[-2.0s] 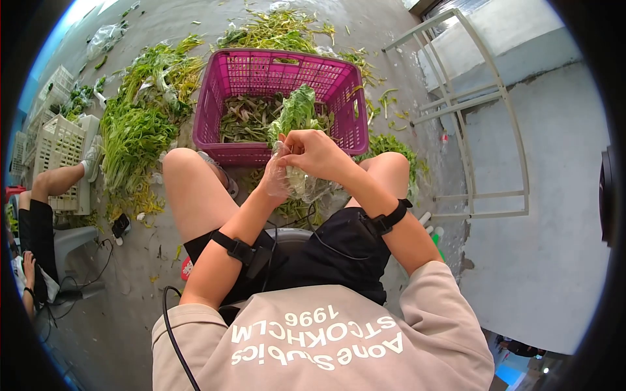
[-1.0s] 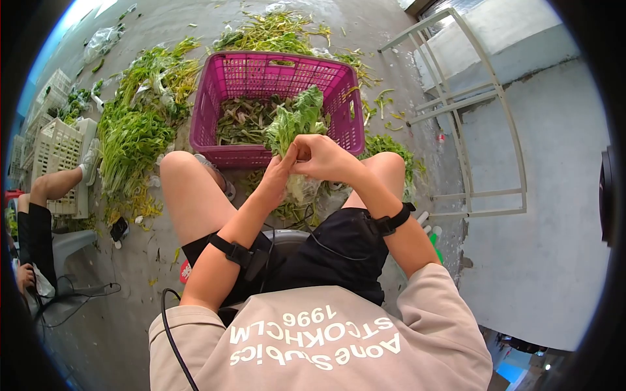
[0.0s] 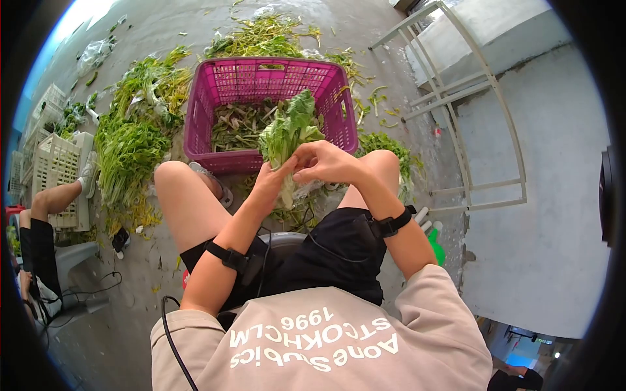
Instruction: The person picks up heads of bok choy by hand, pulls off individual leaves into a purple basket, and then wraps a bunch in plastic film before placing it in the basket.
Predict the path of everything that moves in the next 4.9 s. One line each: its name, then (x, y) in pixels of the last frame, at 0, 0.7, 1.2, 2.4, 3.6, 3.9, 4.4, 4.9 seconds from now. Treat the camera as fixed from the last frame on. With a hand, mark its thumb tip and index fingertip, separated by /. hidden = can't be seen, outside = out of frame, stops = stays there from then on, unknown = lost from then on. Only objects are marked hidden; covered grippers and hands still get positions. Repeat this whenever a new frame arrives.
large leafy bok choy bunch: (288, 139) (280, 141) (276, 140) (274, 140) (308, 136) stops
clear plastic film: (302, 187) (311, 178) (314, 170) (304, 168) (297, 170) stops
left hand: (295, 158)/(300, 157) (281, 153)/(288, 153) (286, 160)/(289, 151) (279, 153)/(287, 147) (295, 165)/(292, 154) (290, 162)/(286, 157) (280, 153)/(283, 155) (292, 157)/(287, 161)
right hand: (299, 177)/(294, 167) (332, 169)/(332, 167) (333, 147)/(330, 154) (316, 143)/(320, 146) (320, 170)/(304, 155) (317, 173)/(303, 157) (299, 170)/(299, 160) (288, 168)/(298, 152)

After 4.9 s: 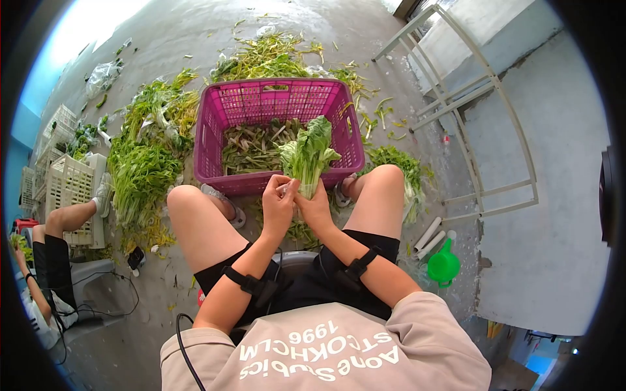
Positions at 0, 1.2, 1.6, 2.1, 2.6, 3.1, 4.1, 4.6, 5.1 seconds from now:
large leafy bok choy bunch: (309, 159) (300, 158) (292, 159) (294, 162) (300, 168) (308, 162) (326, 171) stops
clear plastic film: (299, 192) (290, 193) (289, 196) (287, 200) (290, 207) (296, 200) (314, 190) stops
left hand: (297, 180)/(292, 184) (293, 181)/(285, 186) (285, 179)/(278, 187) (281, 176)/(279, 180) (283, 180)/(288, 184) (285, 186)/(286, 173) (316, 209)/(310, 189) (310, 201)/(304, 199) (307, 197)/(302, 202)
right hand: (294, 190)/(303, 174) (288, 196)/(298, 172) (283, 200)/(290, 173) (295, 195)/(291, 173) (294, 186)/(286, 181) (298, 180)/(303, 170) (317, 171)/(309, 171) stops

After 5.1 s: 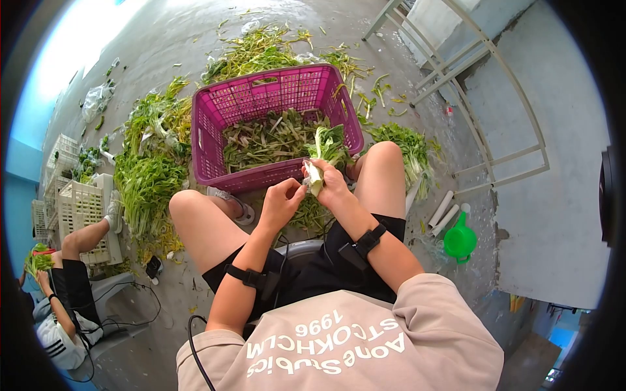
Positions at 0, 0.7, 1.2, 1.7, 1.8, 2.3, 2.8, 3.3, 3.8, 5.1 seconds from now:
large leafy bok choy bunch: (324, 154) (332, 154) (338, 159) (339, 161) (338, 161) (338, 155) (334, 137) (330, 147) (317, 154) (329, 153)
left hand: (303, 186)/(300, 192) (308, 193)/(303, 196) (302, 189)/(302, 195) (308, 186)/(312, 190) (309, 186)/(312, 191) (312, 194)/(313, 199) (299, 182)/(303, 188) (302, 183)/(301, 192) stops
right hand: (313, 159)/(308, 159) (319, 156)/(319, 156) (326, 154)/(322, 155) (331, 153)/(325, 155) (332, 152)/(325, 156) (326, 150)/(325, 152) (314, 152)/(332, 142) (313, 158)/(319, 152) (316, 155)/(306, 157) (312, 158)/(314, 157)

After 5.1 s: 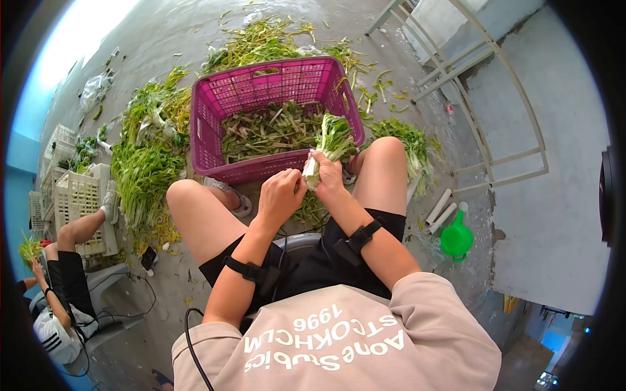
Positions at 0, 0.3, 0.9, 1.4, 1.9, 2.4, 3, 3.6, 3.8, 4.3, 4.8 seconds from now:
large leafy bok choy bunch: (330, 146) (336, 141) (323, 148) (316, 136) (306, 104) (390, 74) (413, 156) hidden hidden hidden hidden
clear plastic film: (312, 170) (316, 168) (301, 166) (308, 166) (319, 145) (432, 109) hidden hidden hidden hidden hidden
left hand: (303, 180)/(297, 182) (309, 185)/(305, 186) (297, 173)/(285, 172) (310, 187)/(298, 178) (314, 195)/(307, 176) (309, 195)/(306, 191) (310, 198)/(306, 193) (239, 89)/(239, 89) (230, 71)/(227, 72) (195, 57)/(200, 58) (190, 82)/(193, 83)
right hand: (312, 150)/(314, 150) (315, 149)/(325, 144) (308, 152)/(302, 151) (305, 151)/(299, 149) (301, 152)/(312, 134) (414, 108)/(426, 99) (425, 178)/(431, 178) (347, 67)/(345, 68) (299, 58)/(298, 62) (267, 91)/(268, 94) (242, 119)/(246, 117)

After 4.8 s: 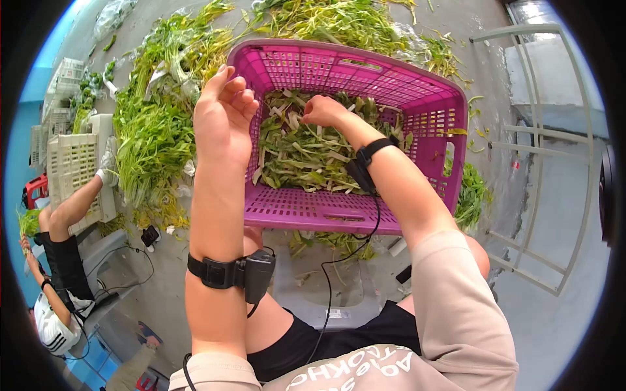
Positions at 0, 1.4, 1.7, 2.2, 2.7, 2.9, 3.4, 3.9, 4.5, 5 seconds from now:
bunch of small pale bok choy hearts: hidden hidden (296, 127) (292, 71) (268, 69) (266, 71) (283, 79) (260, 78) (290, 92) (263, 88)
left hand: (223, 71)/(230, 72) (230, 63)/(238, 65) (251, 62)/(257, 64) (308, 84)/(314, 81) (289, 74)/(295, 75) (287, 74)/(293, 76) (299, 70)/(302, 80) (278, 74)/(285, 77) (298, 72)/(311, 82) (274, 71)/(281, 82)
right hand: (302, 122)/(308, 117) (305, 175)/(303, 171) (301, 132)/(302, 127) (343, 73)/(338, 74) (359, 143)/(360, 136) (363, 135)/(365, 131) (312, 87)/(306, 87) (344, 169)/(342, 165) (331, 94)/(331, 82) (358, 156)/(367, 157)

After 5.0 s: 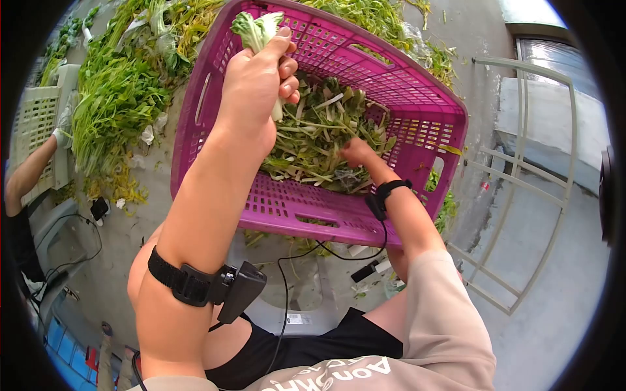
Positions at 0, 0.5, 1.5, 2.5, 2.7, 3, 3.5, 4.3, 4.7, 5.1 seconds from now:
bunch of small pale bok choy hearts: (264, 51) (270, 49) (345, 138) (373, 145) (382, 150) (362, 109) (272, 60) (288, 69) (245, 58) (249, 59)
left hand: (286, 33)/(290, 50) (296, 38)/(301, 55) (380, 140)/(363, 155) (400, 143)/(384, 144) (405, 140)/(392, 145) (390, 102)/(375, 110) (294, 21)/(306, 26) (308, 41)/(313, 48) (271, 31)/(277, 33) (274, 38)/(271, 44)
right hand: (337, 150)/(346, 153) (330, 154)/(340, 153) (402, 174)/(396, 154) (415, 167)/(409, 152) (401, 170)/(394, 155) (407, 140)/(396, 134) (336, 169)/(328, 161) (329, 75)/(316, 55) (351, 125)/(349, 119) (338, 142)/(333, 136)

